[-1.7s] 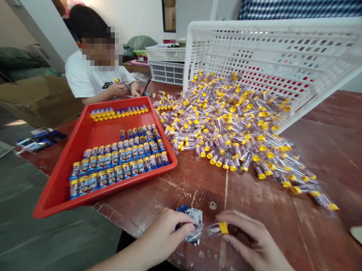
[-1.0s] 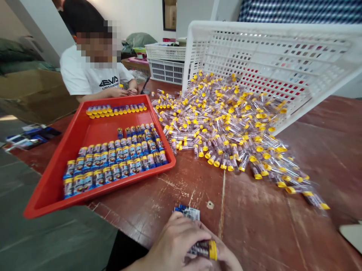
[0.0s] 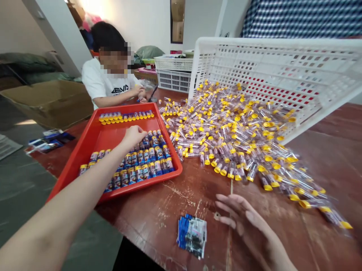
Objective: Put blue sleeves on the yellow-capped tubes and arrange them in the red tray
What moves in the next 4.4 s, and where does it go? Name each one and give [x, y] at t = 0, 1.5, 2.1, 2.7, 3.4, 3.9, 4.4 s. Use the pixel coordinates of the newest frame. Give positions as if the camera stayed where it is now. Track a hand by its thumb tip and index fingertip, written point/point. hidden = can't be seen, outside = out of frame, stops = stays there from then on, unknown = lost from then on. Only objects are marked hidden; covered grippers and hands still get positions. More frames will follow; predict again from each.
yellow-capped clear tube: hidden [219, 237] [223, 241] [221, 233] [231, 238] [200, 254] hidden
blue printed sleeve: hidden [196, 228] [198, 229] [197, 229] [197, 232] [204, 225] [202, 228]
left hand: [149, 134]/[147, 135] [193, 242]/[191, 241] [197, 239]/[198, 237] [196, 231]/[195, 234] [198, 224]/[198, 231] [207, 217]/[207, 227] [204, 232]/[195, 239]
right hand: [245, 209]/[230, 197] [234, 246]/[229, 235] [235, 247]/[229, 237] [236, 246]/[233, 237] [245, 248]/[242, 235] [210, 256]/[208, 252] unknown

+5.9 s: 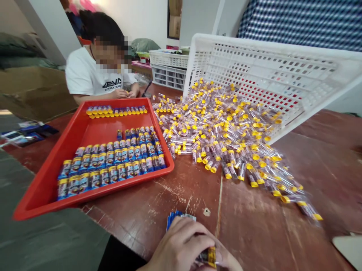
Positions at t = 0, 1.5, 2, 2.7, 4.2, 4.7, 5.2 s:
yellow-capped clear tube: hidden [229, 180] [231, 207] [205, 214] [196, 256] [198, 256] hidden
blue printed sleeve: hidden hidden [186, 225] [187, 223] [192, 256] [193, 256] hidden
left hand: outside/[215, 247] [141, 135]/[138, 139] [182, 239]/[181, 231] [179, 231]/[182, 236] [210, 269]/[210, 248] [206, 270]/[207, 246] [140, 139]/[138, 137]
right hand: [215, 252]/[193, 237] [230, 182]/[232, 179] [237, 213]/[237, 205] [213, 218]/[209, 210] [204, 255]/[193, 233] unknown

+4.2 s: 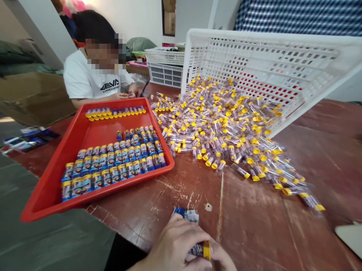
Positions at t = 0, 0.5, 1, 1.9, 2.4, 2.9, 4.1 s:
yellow-capped clear tube: [240, 171] [240, 171] [240, 171] [237, 174] [217, 211] [209, 234] [212, 224]
left hand: [212, 261]/[212, 242] [208, 263]/[209, 240] [139, 139]/[137, 137] [186, 242]/[190, 229] [184, 232]/[188, 225] [189, 227]/[191, 224] [188, 228]/[184, 232]

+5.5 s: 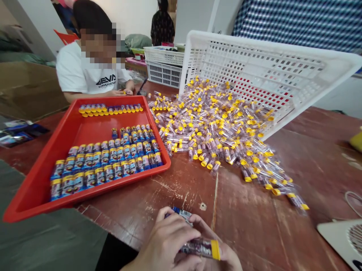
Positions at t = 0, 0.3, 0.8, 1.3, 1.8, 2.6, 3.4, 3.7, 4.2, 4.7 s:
blue printed sleeve: [187, 246] [193, 250] [196, 254] [192, 250] hidden hidden hidden hidden hidden hidden
yellow-capped clear tube: [215, 168] [215, 168] [215, 168] [215, 168] [217, 169] [215, 196] [216, 205] [217, 213] [210, 218] [207, 218]
left hand: [203, 256]/[201, 240] [207, 259]/[206, 241] [213, 259]/[211, 245] [202, 255]/[203, 239] [111, 132]/[107, 134] [179, 250]/[190, 218] [174, 243]/[178, 239] [174, 242]/[178, 236] [176, 229]/[171, 235] [175, 227]/[170, 230]
right hand: [218, 253]/[195, 223] [210, 252]/[187, 226] [201, 257]/[186, 233] [212, 236]/[191, 223] [213, 170]/[215, 166] [219, 197]/[218, 187] [220, 208]/[219, 197] [220, 217]/[218, 204] [221, 229]/[218, 213] [221, 229]/[215, 215]

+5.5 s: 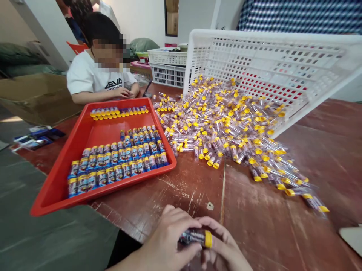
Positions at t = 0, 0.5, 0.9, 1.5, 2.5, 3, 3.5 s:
yellow-capped clear tube: [197, 237] [197, 243] [190, 244] hidden hidden hidden hidden
blue printed sleeve: [187, 237] [192, 243] [186, 245] hidden hidden hidden hidden
yellow-capped clear tube: [212, 160] [212, 160] [212, 160] [218, 163] [221, 210] [205, 223] [200, 230]
left hand: [196, 246]/[203, 233] [213, 260]/[209, 237] [196, 261]/[201, 244] [124, 138]/[119, 142] [177, 232]/[180, 239] [179, 233]/[175, 234] [187, 246]/[193, 228]
right hand: [208, 239]/[199, 222] [205, 244]/[192, 230] [199, 248]/[186, 228] [214, 165]/[216, 160] [230, 215]/[226, 206] [218, 230]/[208, 218] [211, 234]/[206, 220]

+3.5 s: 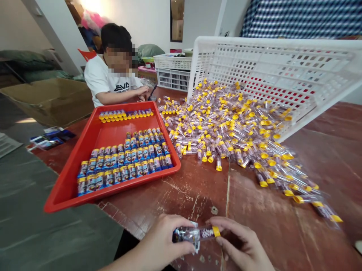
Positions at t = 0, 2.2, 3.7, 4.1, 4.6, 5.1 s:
yellow-capped clear tube: [219, 163] [223, 169] [208, 232] [202, 235] [195, 247] [190, 247]
blue printed sleeve: hidden [186, 230] [187, 226] [183, 237] [191, 248] [191, 248]
right hand: [216, 238]/[210, 223] [222, 172]/[223, 165] [222, 242]/[212, 228] [214, 240]/[207, 227] [202, 249]/[191, 237] [206, 247]/[187, 218]

